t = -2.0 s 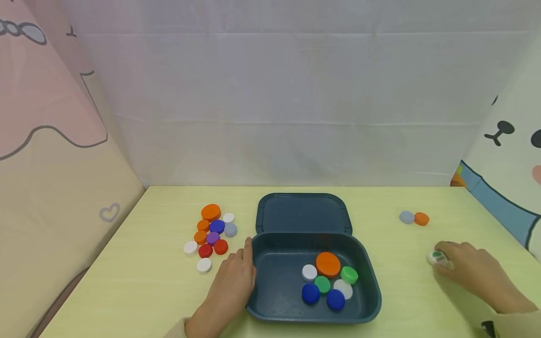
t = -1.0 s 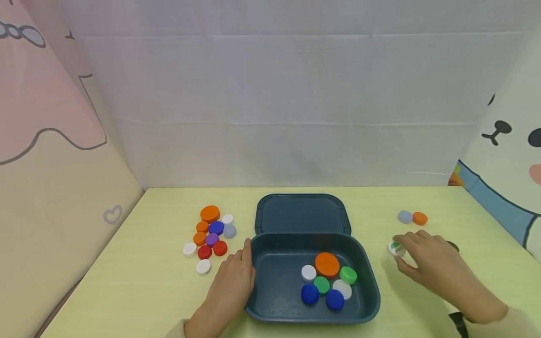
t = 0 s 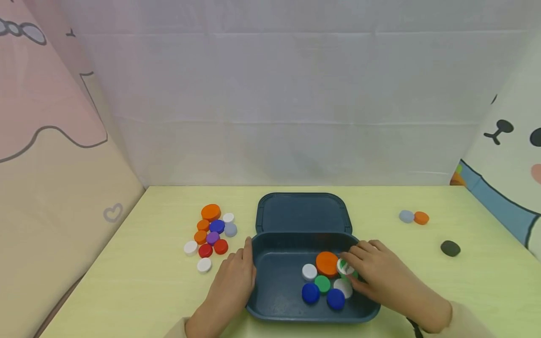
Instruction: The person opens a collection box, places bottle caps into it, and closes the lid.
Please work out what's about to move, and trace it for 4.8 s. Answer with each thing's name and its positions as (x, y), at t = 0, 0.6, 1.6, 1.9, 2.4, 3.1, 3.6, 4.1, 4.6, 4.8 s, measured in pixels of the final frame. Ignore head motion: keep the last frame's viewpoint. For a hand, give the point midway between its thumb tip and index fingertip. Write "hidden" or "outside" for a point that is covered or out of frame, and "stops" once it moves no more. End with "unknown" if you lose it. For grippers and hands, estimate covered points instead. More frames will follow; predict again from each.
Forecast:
white bottle cap with green logo: (345, 267) (334, 274) stops
right hand: (343, 269) (333, 279) (340, 270) (351, 264) (373, 253) (412, 242) (435, 243) (448, 249) stops

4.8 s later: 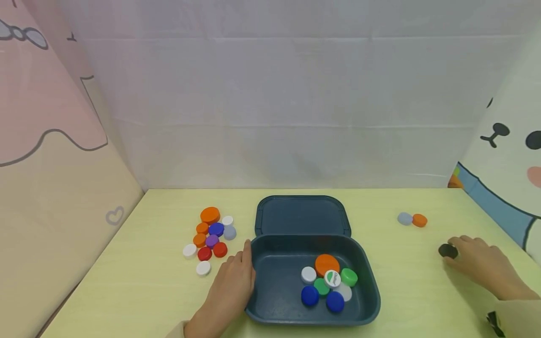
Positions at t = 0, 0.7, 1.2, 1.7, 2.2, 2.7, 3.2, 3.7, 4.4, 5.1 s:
black bottle cap: (448, 251) (445, 249) (426, 244) (396, 246) (361, 261) (331, 293) (327, 302) (323, 314) stops
right hand: (449, 254) (444, 253) (426, 250) (397, 249) (359, 264) (330, 295) (325, 303) (325, 305) (334, 283) (365, 241)

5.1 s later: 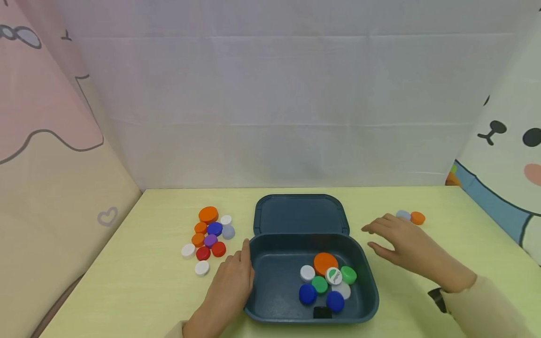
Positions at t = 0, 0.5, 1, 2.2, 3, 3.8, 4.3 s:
pale blue bottle cap: (403, 216) (403, 216) (403, 216) (403, 217) (400, 217) (366, 226) (339, 257)
right hand: (363, 240) (386, 228) (401, 220) (404, 219) (400, 218) (368, 231) (339, 260)

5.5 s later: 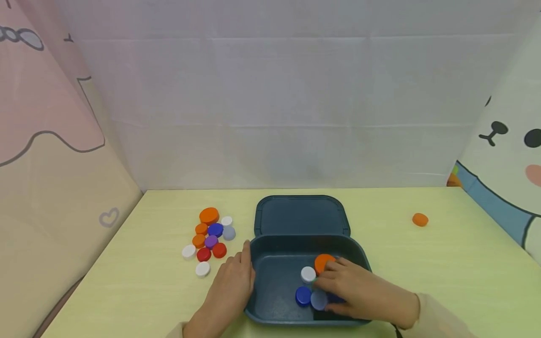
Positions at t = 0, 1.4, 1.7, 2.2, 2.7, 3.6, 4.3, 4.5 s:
right hand: (318, 301) (359, 239) (375, 231) (398, 222) (413, 219) (422, 223) (417, 221) (411, 220)

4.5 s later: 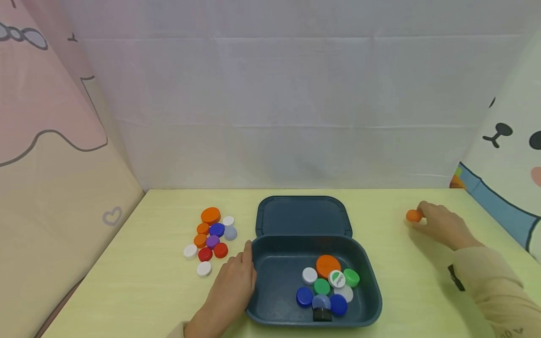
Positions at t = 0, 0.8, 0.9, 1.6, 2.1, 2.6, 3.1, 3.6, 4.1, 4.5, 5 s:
small orange bottle cap: (414, 216) (366, 214) (357, 217) (320, 244) (313, 253) (313, 258) stops
left hand: (253, 257) (253, 257) (253, 257) (253, 257) (253, 257) (253, 257) (253, 257) (253, 257) (252, 256) (240, 248) (218, 250)
right hand: (414, 222) (370, 221) (361, 223) (322, 249) (315, 257) (316, 262) (317, 263) (322, 257) (342, 251) (347, 256) (352, 257)

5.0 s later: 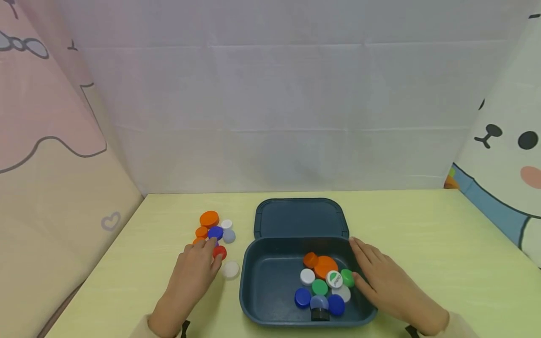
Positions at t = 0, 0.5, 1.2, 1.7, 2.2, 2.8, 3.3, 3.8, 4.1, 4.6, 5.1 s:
white bottle cap: (203, 272) (203, 272) (204, 271) (203, 271) (221, 255) (266, 258) (281, 273) (286, 281) stops
left hand: (217, 253) (203, 270) (202, 276) (202, 274) (219, 261) (264, 262) (280, 276) (284, 285) (283, 285) (264, 259) (233, 254)

